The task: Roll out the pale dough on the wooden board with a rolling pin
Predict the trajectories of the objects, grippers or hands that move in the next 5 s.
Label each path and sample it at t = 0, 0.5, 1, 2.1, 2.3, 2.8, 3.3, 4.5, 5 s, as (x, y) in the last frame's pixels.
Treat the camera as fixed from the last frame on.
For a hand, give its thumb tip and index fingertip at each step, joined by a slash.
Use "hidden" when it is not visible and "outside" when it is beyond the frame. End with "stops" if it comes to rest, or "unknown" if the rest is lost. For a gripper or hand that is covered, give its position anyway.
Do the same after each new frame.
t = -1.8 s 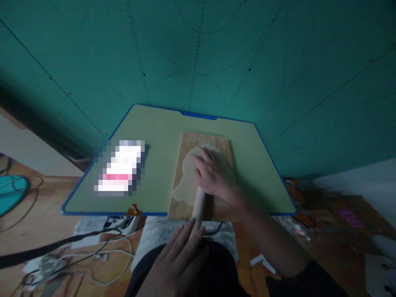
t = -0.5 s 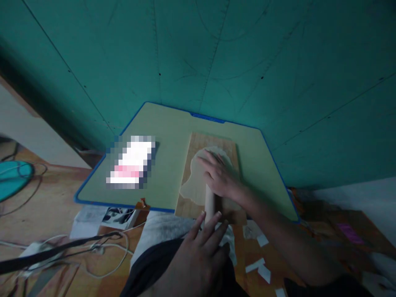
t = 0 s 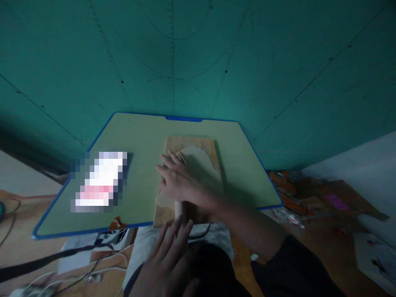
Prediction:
wooden rolling pin: (179, 206) (191, 204) (190, 207) (203, 206) (192, 207) (175, 215) (199, 215) (194, 165) (196, 161)
left hand: (184, 266)/(197, 245) (214, 267)/(221, 247) (210, 269)/(218, 244) (239, 276)/(230, 261) (212, 270)/(216, 256) (173, 275)/(189, 243) (165, 191)/(164, 173) (166, 189)/(162, 171) (167, 191)/(161, 171)
right hand: (160, 177)/(156, 168) (178, 176)/(173, 161) (176, 179)/(169, 168) (201, 176)/(191, 165) (183, 178)/(175, 166) (147, 187)/(143, 175) (189, 186)/(185, 166) (183, 167)/(184, 154) (186, 168)/(191, 148)

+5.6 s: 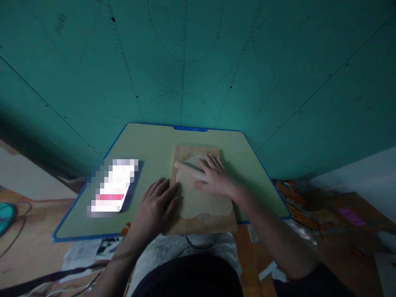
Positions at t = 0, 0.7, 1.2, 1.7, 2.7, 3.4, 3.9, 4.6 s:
wooden rolling pin: (200, 174) (196, 186) (196, 186) (198, 176) (197, 188) (195, 183) (193, 178) (191, 190)
left hand: (174, 197)/(179, 184) (172, 200)/(178, 197) (166, 197)/(170, 194) (167, 197)/(165, 187) (171, 196)/(169, 180) (169, 195)/(165, 179) (169, 197)/(166, 181) (168, 195)/(167, 184)
right hand: (191, 184)/(197, 160) (188, 202)/(189, 174) (184, 205)/(188, 173) (190, 187)/(193, 161) (191, 194)/(194, 172) (187, 191)/(194, 170) (188, 182)/(194, 166) (185, 194)/(190, 173)

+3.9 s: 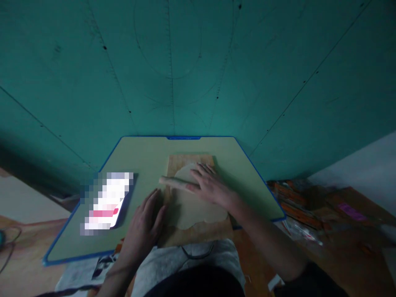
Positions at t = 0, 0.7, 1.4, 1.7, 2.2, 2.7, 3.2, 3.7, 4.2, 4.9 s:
wooden rolling pin: (187, 186) (186, 198) (187, 212) (187, 199) (188, 218) (185, 222) (185, 204) (184, 214) stops
left hand: (164, 207)/(160, 191) (163, 206)/(162, 194) (165, 207)/(167, 206) (164, 206)/(163, 197) (162, 206)/(167, 210) (156, 208)/(163, 207) (156, 207)/(160, 206) (160, 207)/(163, 212) stops
right hand: (182, 190)/(188, 174) (179, 203)/(185, 181) (180, 224)/(184, 194) (183, 189)/(188, 175) (192, 220)/(191, 197) (189, 232)/(191, 202) (186, 194)/(189, 180) (191, 217)/(193, 199) (193, 217)/(193, 201) (198, 215)/(190, 205)

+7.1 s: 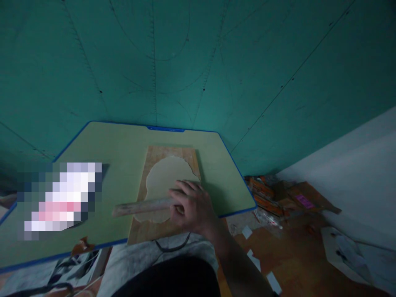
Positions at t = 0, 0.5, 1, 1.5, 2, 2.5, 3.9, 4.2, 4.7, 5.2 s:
wooden rolling pin: (158, 204) (157, 204) (169, 201) (166, 191) (166, 176) (170, 170) (169, 171) (168, 172) (162, 179) (163, 176)
right hand: (172, 206)/(167, 194) (172, 205)/(167, 194) (159, 209)/(161, 185) (155, 192)/(160, 177) (157, 178)/(163, 170) (158, 174)/(160, 162) (162, 178)/(159, 162) (163, 179)/(160, 163) (155, 194)/(152, 172) (160, 188)/(152, 172)

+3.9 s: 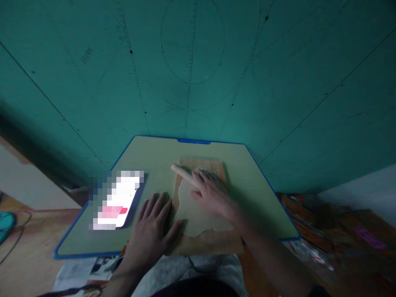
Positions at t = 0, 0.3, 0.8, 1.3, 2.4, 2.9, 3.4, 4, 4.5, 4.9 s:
wooden rolling pin: (198, 183) (197, 185) (192, 192) (194, 189) (199, 178) (196, 191) (204, 185) (195, 197) (193, 195) (198, 191)
right hand: (192, 190)/(189, 174) (193, 192)/(190, 175) (186, 206)/(184, 184) (190, 201)/(184, 184) (193, 183)/(198, 168) (195, 203)/(186, 181) (191, 191)/(194, 169) (179, 205)/(177, 177) (178, 207)/(176, 180) unknown

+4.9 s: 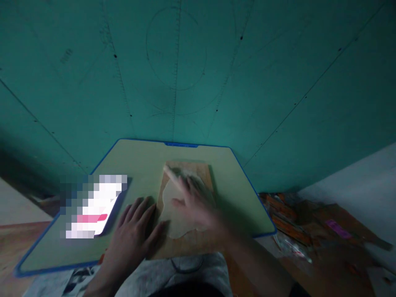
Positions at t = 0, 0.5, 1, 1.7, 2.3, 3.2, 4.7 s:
wooden rolling pin: (183, 194) (188, 191) (177, 194) (177, 192) (184, 197) (187, 201) (187, 202)

